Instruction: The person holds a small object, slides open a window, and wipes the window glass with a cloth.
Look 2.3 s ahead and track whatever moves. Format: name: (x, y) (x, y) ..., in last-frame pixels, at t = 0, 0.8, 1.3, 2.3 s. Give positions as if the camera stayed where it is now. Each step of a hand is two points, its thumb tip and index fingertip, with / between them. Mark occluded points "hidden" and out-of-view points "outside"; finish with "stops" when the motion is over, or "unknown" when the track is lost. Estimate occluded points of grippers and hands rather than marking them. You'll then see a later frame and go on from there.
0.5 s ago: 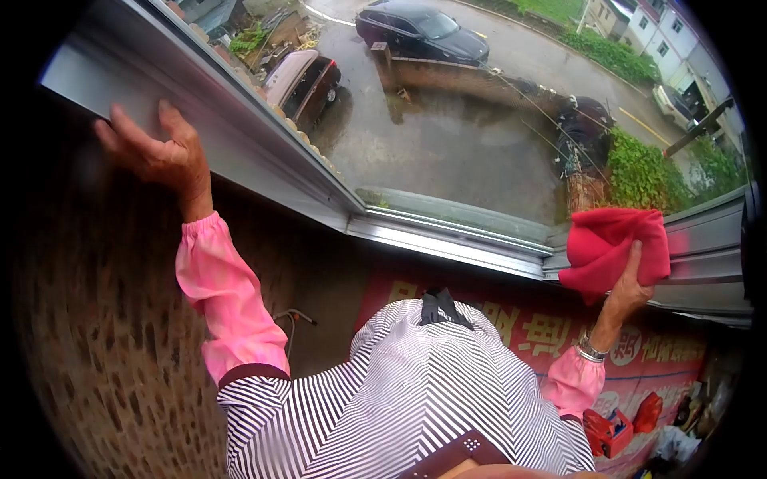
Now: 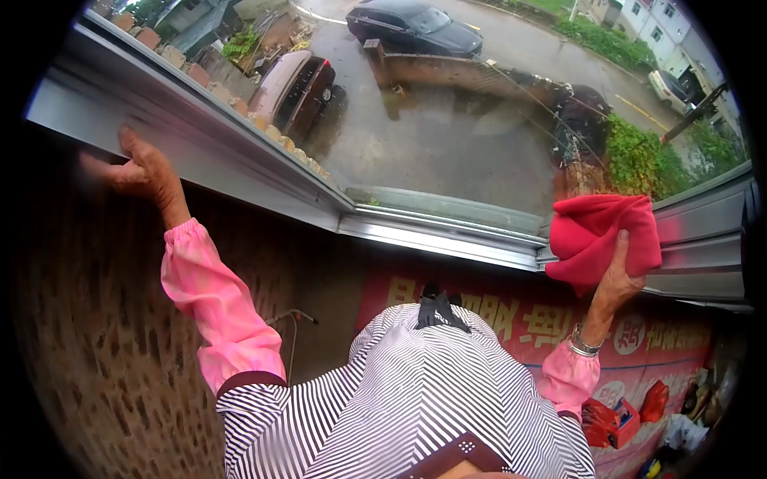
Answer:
red cleaning cloth: (602, 238) (603, 236) (613, 240) (694, 193)
left hand: (125, 123)/(86, 148) (111, 132)/(82, 151) (101, 131)/(75, 145) (122, 142)/(82, 154)

